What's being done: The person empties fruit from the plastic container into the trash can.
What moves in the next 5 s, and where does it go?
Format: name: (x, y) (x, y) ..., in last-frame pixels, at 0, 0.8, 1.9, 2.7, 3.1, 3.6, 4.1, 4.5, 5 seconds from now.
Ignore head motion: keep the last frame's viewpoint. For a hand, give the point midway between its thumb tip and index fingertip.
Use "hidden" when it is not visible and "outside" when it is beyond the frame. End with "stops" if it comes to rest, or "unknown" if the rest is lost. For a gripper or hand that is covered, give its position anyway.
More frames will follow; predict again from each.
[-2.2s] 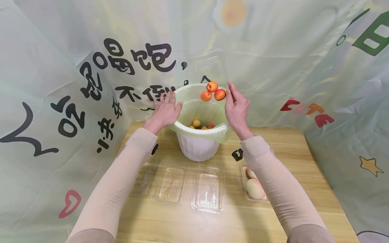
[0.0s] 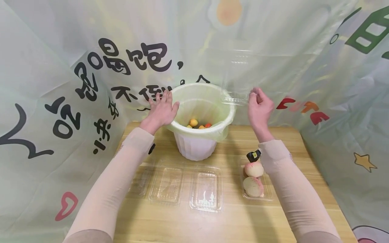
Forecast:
clear plastic container: (239, 80) (248, 91) (250, 113) (240, 135) (238, 139) stops
right hand: (255, 91) (269, 101) (264, 124) (258, 138) (256, 143) (256, 144) (256, 145) (258, 143) (266, 144)

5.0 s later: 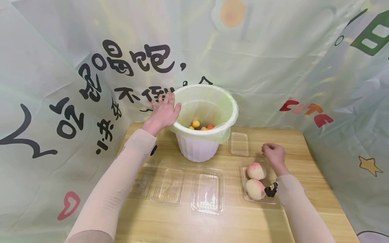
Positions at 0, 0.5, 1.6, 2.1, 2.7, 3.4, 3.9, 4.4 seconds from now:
clear plastic container: (257, 182) (257, 182) (256, 182) (256, 182) (258, 177) (264, 148) (263, 123) (247, 101)
pink and cream peach: (255, 190) (255, 190) (255, 190) (254, 189) (255, 183) (262, 153) (261, 127) (242, 107)
pink and cream peach: (256, 171) (256, 171) (256, 171) (257, 172) (260, 167) (266, 138) (266, 112) (250, 90)
right hand: (268, 146) (282, 162) (270, 175) (271, 179) (274, 175) (278, 147) (279, 121) (264, 102)

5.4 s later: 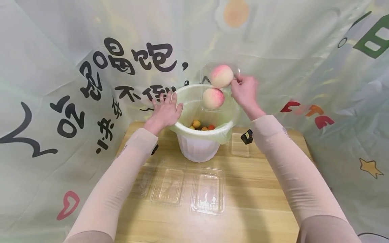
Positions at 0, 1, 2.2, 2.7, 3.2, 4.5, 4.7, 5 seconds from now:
clear plastic container: (219, 88) (211, 86) (216, 86) (221, 84) (236, 79) (257, 132) (256, 140) (254, 154)
pink and cream peach: (213, 98) (210, 99) (194, 125) stops
pink and cream peach: (222, 76) (212, 80) (204, 112) hidden hidden hidden hidden hidden
right hand: (238, 84) (230, 74) (235, 70) (239, 71) (256, 71) (273, 129) (270, 139) (267, 149)

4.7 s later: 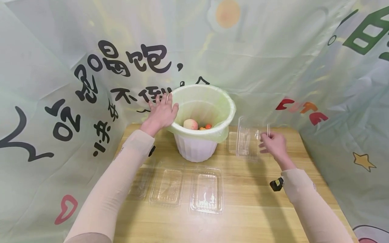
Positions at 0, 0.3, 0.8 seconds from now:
clear plastic container: (252, 138) (250, 152) hidden
right hand: (266, 136) (263, 147) unknown

